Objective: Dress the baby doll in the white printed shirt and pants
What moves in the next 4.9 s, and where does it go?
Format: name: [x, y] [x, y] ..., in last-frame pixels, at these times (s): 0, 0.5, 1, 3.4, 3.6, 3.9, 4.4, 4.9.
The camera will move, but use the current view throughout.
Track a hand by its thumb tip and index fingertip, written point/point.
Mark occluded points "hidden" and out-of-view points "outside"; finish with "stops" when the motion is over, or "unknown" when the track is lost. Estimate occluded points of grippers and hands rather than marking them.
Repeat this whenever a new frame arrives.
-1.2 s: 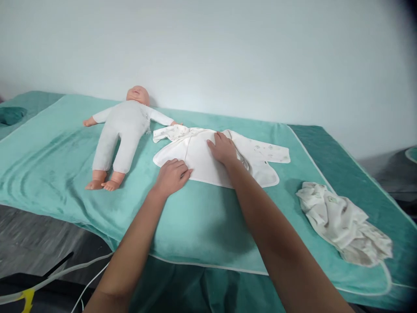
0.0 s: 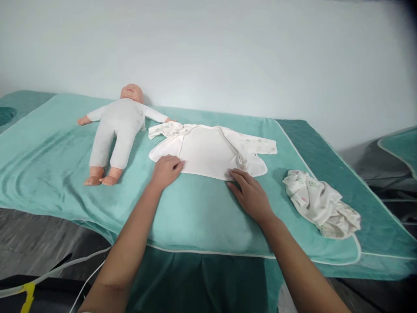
baby doll: [121, 122] [121, 122] [121, 122] [167, 100] [205, 125] [218, 146] [218, 150] [225, 149]
white printed baby shirt: [205, 151] [205, 151] [204, 151] [219, 154] [219, 154] [219, 154] [171, 153] [189, 158]
left hand: [183, 161]/[176, 171] [182, 161]/[175, 171] [181, 160]/[175, 170] [156, 96]/[156, 100] [198, 119]/[193, 119] [213, 140]/[208, 138] [193, 143]/[198, 143] [177, 136]/[175, 134]
right hand: [229, 183]/[227, 172] [234, 177]/[232, 179] [221, 163]/[216, 159] [166, 57]/[170, 70] [205, 82]/[208, 89] [218, 112]/[220, 113] [183, 133]/[181, 126] [191, 127]/[191, 124]

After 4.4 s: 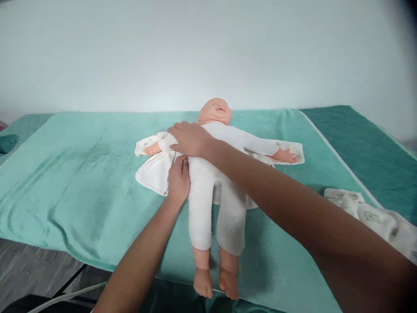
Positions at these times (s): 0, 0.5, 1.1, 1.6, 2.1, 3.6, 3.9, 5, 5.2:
baby doll: [216, 165] [225, 165] [223, 164] [220, 166] [209, 160] [199, 161] stops
white printed baby shirt: [163, 170] [186, 171] [181, 172] [185, 173] [176, 155] [189, 156] stops
left hand: [185, 159]/[191, 158] [168, 149]/[167, 146] [168, 145]/[169, 148] [177, 149]/[179, 152] [182, 132]/[182, 140] [131, 154]/[136, 140] [148, 170]/[156, 160] [168, 195]/[172, 191] [168, 195]/[170, 191]
right hand: [172, 147]/[171, 138] [180, 141]/[181, 134] [175, 145]/[183, 146] [229, 132]/[230, 125] [232, 146]/[233, 148] [221, 145]/[222, 149] [221, 146]/[221, 149] [225, 151]/[221, 154] [221, 171]/[219, 172]

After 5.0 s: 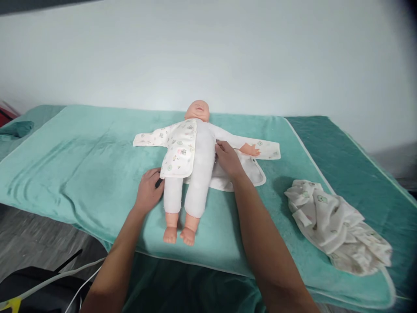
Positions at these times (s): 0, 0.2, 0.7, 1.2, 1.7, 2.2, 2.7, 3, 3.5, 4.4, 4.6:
baby doll: [194, 153] [194, 153] [194, 153] [190, 155] [188, 155] [186, 152] [186, 151] [184, 151] [190, 154] stops
white printed baby shirt: [183, 150] [183, 150] [183, 150] [215, 164] [218, 166] [217, 163] [222, 167] [222, 166] [213, 157] [200, 147] [199, 147]
left hand: [165, 178]/[168, 176] [165, 179]/[167, 176] [159, 175]/[166, 170] [218, 144]/[220, 135] [234, 140]/[238, 139] [229, 136]/[232, 136] [228, 138]/[232, 132] [226, 139]/[229, 133] [217, 126]/[223, 128] [189, 119]/[194, 118] [191, 116]/[193, 114]
right hand: [216, 145]/[212, 148] [212, 162]/[210, 163] [237, 153]/[239, 164] [256, 144]/[253, 147] [274, 135]/[265, 139] [263, 141]/[270, 149] [274, 138]/[273, 149] [277, 140]/[272, 151] [232, 171]/[230, 155] [196, 173]/[195, 166] [196, 173]/[194, 172]

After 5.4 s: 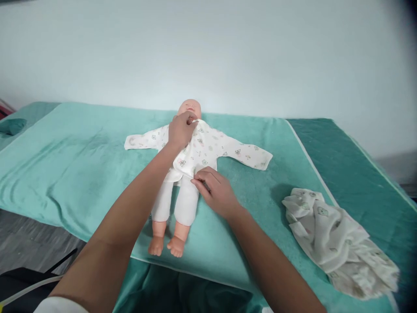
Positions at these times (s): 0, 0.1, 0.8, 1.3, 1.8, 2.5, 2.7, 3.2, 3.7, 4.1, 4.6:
baby doll: [184, 158] [184, 158] [184, 158] [184, 158] [184, 158] [184, 158] [184, 158] [184, 158] [183, 158] [185, 150] [184, 150]
white printed baby shirt: [195, 150] [195, 150] [189, 154] [190, 153] [187, 154] [176, 154] [187, 152] [186, 153] [183, 154] [184, 146] [184, 146]
right hand: [194, 181]/[194, 182] [193, 182]/[195, 182] [226, 160]/[228, 152] [224, 160]/[232, 152] [216, 165]/[218, 161] [211, 183]/[203, 180] [207, 181]/[203, 176] [226, 165]/[226, 166] [210, 155]/[208, 159] [210, 155]/[207, 146] [208, 157]/[207, 150]

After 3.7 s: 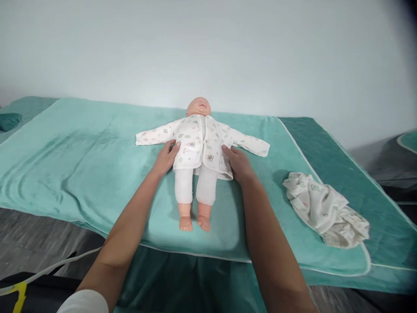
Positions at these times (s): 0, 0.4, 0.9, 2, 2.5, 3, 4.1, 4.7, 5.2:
baby doll: [198, 149] [203, 140] [202, 140] [203, 151] stops
white printed baby shirt: [203, 143] [205, 135] [205, 136] [208, 143] stops
white printed baby pants: [324, 210] [324, 210] [324, 210] [313, 199] [238, 194] [211, 196] [207, 189] [188, 209] [194, 196]
left hand: [180, 142]/[178, 141] [187, 138]/[185, 129] [183, 141]/[183, 136] [189, 181]/[191, 171] [214, 213]/[216, 185] [224, 216]/[221, 161] [196, 117]/[149, 112] [200, 131]/[197, 142] [196, 151]/[201, 140]
right hand: [222, 146]/[218, 151] [224, 145]/[218, 138] [221, 148]/[218, 142] [310, 216]/[334, 207] [247, 200]/[241, 180] [233, 175]/[231, 167] [269, 143]/[265, 162] [207, 214]/[210, 200] [218, 178]/[203, 185]

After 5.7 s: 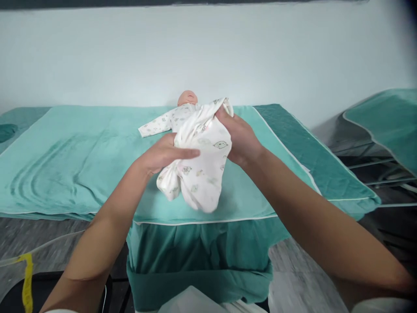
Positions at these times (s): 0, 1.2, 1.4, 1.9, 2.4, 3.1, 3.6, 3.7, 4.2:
white printed baby pants: [197, 156] [201, 158] [198, 160] [201, 182] [201, 183] [201, 160] [192, 159] stops
left hand: [202, 150]/[202, 139] [205, 150]/[206, 146] [203, 146]/[200, 142] [205, 171]/[204, 174] [212, 175]/[210, 173] [197, 151]/[200, 149] [196, 151]/[196, 143] [193, 150]/[194, 143] [197, 141]/[196, 140]
right hand: [218, 104]/[197, 120] [220, 124]/[204, 125] [212, 147]/[200, 146] [205, 179]/[203, 180] [209, 178]/[204, 174] [214, 158]/[213, 153] [213, 157]/[214, 148] [212, 156]/[212, 144] [194, 146]/[193, 145]

